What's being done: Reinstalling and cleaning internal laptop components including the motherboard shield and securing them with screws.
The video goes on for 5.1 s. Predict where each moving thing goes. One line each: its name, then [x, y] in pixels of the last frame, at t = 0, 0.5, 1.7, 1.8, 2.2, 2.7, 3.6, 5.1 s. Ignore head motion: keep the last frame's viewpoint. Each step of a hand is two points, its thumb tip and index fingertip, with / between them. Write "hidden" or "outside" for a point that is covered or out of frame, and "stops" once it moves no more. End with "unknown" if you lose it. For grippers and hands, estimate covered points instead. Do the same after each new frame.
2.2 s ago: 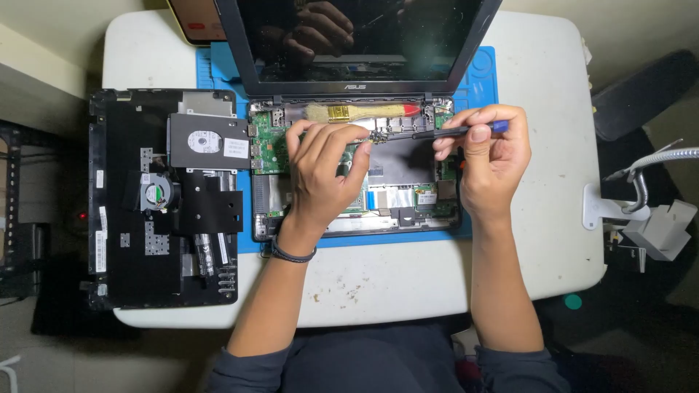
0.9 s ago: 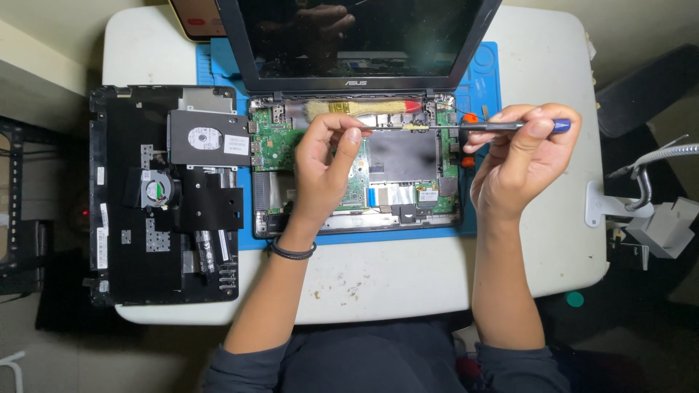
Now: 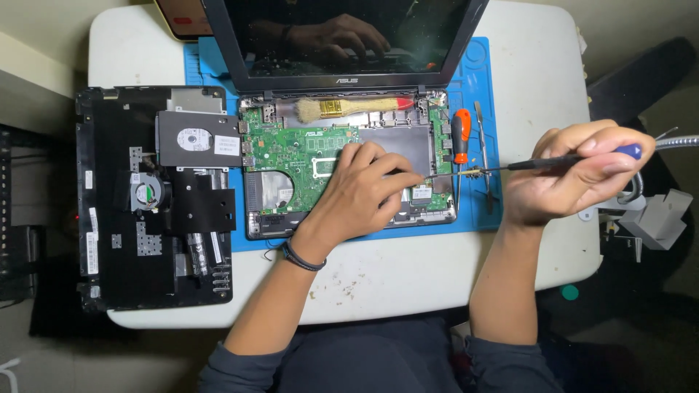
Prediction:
black precision screwdriver with blue cap: [526, 165] [514, 170] [508, 172] [511, 173] [513, 173] [512, 171] [502, 175] [489, 161]
left hand: [391, 184]/[417, 184] [415, 212]/[417, 186] [418, 203]/[414, 180] [418, 198]/[414, 178] [411, 186]/[410, 181] [411, 184]/[409, 181] [411, 195]/[415, 187] [407, 196]/[412, 187]
right hand: [625, 154]/[590, 150] [587, 157]/[559, 154] [582, 160]/[559, 162] [591, 162]/[569, 161] [590, 173]/[626, 154] [589, 164]/[585, 154] [562, 163]/[543, 160] [493, 159]/[521, 141]

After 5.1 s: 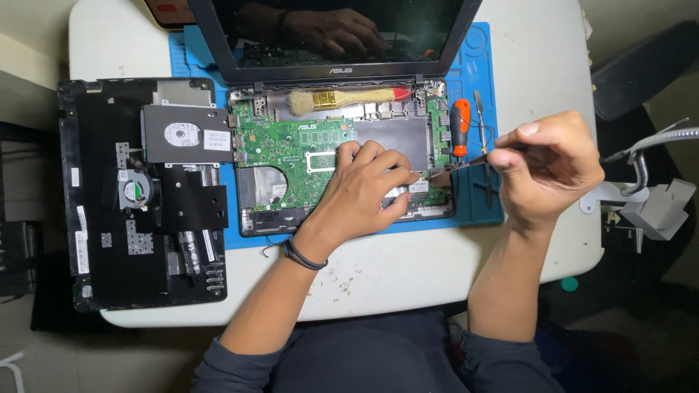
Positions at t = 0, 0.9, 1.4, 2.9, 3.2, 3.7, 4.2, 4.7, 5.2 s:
black precision screwdriver with blue cap: [491, 156] [495, 152] [491, 147] [494, 151] [490, 151] [488, 152] [487, 154] [478, 162] [466, 161]
right hand: [496, 154]/[526, 134] [557, 146]/[542, 121] [531, 135]/[536, 109] [532, 142]/[537, 115] [497, 130]/[531, 128] [502, 133]/[533, 124] [502, 132]/[532, 125] [481, 139]/[504, 145] [469, 145]/[481, 149]

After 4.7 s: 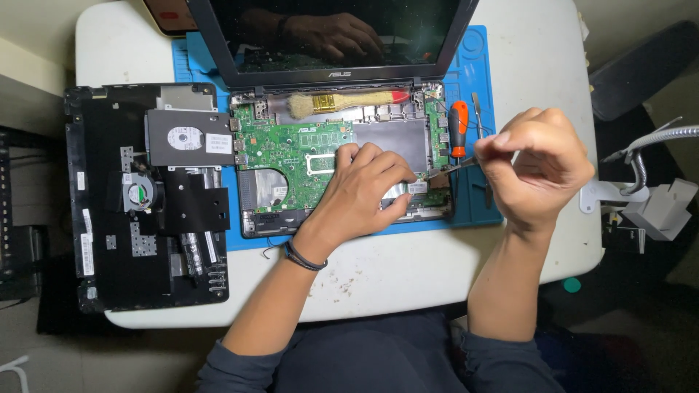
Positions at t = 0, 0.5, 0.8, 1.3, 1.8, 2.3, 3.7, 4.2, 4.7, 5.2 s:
black precision screwdriver with blue cap: [474, 160] [462, 159] [470, 157] [477, 148] [488, 149] [497, 137] [454, 128] stops
left hand: [407, 193]/[408, 183] [405, 192]/[408, 183] [405, 194]/[407, 183] [405, 196]/[409, 183] [407, 196]/[411, 183] [410, 200]/[410, 183] [386, 152]/[384, 136] [384, 149]/[382, 138] [375, 148]/[381, 141] [377, 150]/[384, 143]
right hand: [477, 138]/[500, 144] [466, 144]/[477, 148] [484, 135]/[492, 140] [498, 136]/[512, 114] [516, 135]/[532, 118] [539, 121]/[563, 107] [500, 119]/[510, 98] [507, 116]/[508, 101] stops

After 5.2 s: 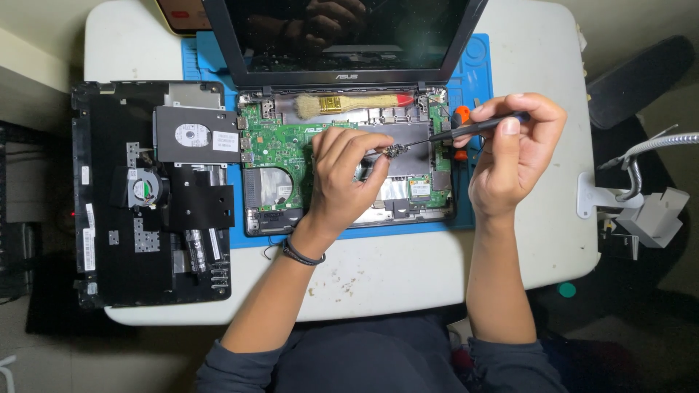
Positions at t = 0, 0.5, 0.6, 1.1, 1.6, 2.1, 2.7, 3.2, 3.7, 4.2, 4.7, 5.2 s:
black precision screwdriver with blue cap: [459, 131] [462, 131] [462, 131] [446, 128] [410, 136] [410, 152] [415, 154] [423, 156] [411, 163] [402, 158] [378, 153] [398, 171]
left hand: [382, 152]/[389, 145] [387, 160]/[392, 148] [390, 161]/[393, 148] [379, 151]/[382, 137] [347, 146]/[358, 135] [361, 152]/[371, 134] [346, 142]/[362, 128] [343, 140]/[359, 128] [340, 140]/[356, 129] [343, 150]/[358, 145] [336, 161]/[347, 165] [279, 162]/[289, 168]
right hand: [510, 120]/[512, 105] [512, 120]/[515, 107] [512, 121]/[514, 106] [495, 118]/[492, 106] [415, 136]/[410, 126] [412, 155]/[408, 151] [420, 159]/[416, 152] [430, 162]/[426, 155] [418, 169]/[415, 158] [400, 170]/[399, 152] [357, 157]/[360, 166] [238, 207]/[239, 198]

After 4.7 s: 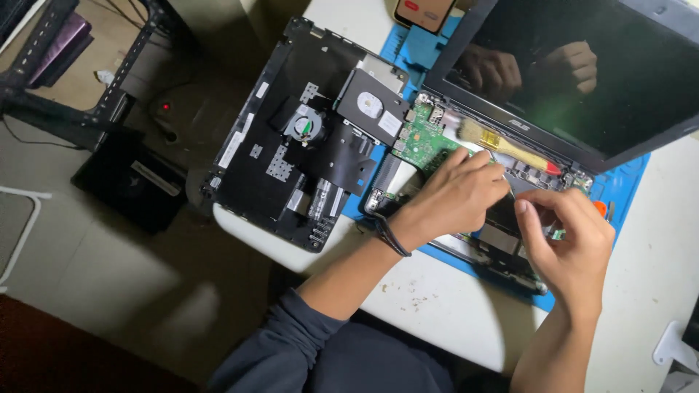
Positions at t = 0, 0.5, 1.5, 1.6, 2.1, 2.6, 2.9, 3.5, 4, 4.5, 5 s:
black precision screwdriver with blue cap: [516, 202] [530, 228] stops
black motherboard shield sheet: [342, 160] [342, 160] [342, 160] [341, 160] [371, 182] [514, 170] [520, 181] [506, 177] [487, 182] [487, 163] [486, 162]
left hand: [478, 190]/[487, 199] [449, 167]/[448, 175] [455, 155]/[455, 163] [422, 158]/[429, 166] [469, 162]/[461, 169] [477, 143]/[513, 142] [515, 143]/[573, 136] [498, 146]/[505, 133] [481, 128]/[508, 113] [481, 132]/[503, 120] [512, 122]/[530, 116]
right hand: [525, 199]/[522, 208] [397, 185]/[404, 178] [364, 185]/[372, 188] [369, 197]/[385, 195] [428, 201]/[429, 192] [592, 181]/[603, 183] [595, 189]/[602, 184] [559, 212]/[587, 169] [543, 191]/[530, 187] [529, 205]/[528, 198] [569, 185]/[571, 166]

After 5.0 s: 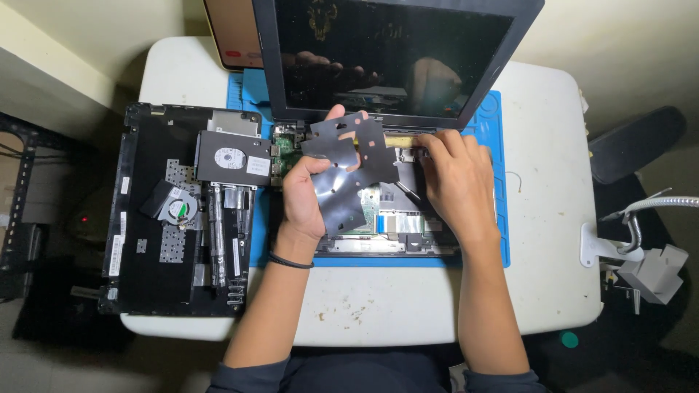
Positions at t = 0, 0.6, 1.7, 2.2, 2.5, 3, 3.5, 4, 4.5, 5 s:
black motherboard shield sheet: [347, 169] [344, 168] [342, 171] [346, 170] [357, 177] [377, 184] [380, 188] [377, 186] [374, 183] [368, 180]
wooden paintbrush with red tip: [395, 141] hidden hidden [463, 119] [450, 148] [430, 155] [440, 157] [452, 153] [420, 158] [407, 162]
left hand: [329, 136]/[346, 123] [318, 140]/[335, 129] [302, 128]/[327, 120] [317, 155]/[334, 106] [341, 160]/[360, 117] [356, 166]/[369, 119] [360, 174]/[366, 116] [352, 176]/[358, 118] [349, 168]/[359, 122] [334, 147]/[360, 118]
right hand: [426, 159]/[417, 144] [405, 163]/[390, 140] [402, 163]/[391, 150] [461, 143]/[466, 123] [470, 148]/[481, 137] [461, 151]/[466, 145] [463, 153]/[469, 151] [471, 156]/[481, 157] [441, 156]/[448, 156] [425, 165]/[431, 161]

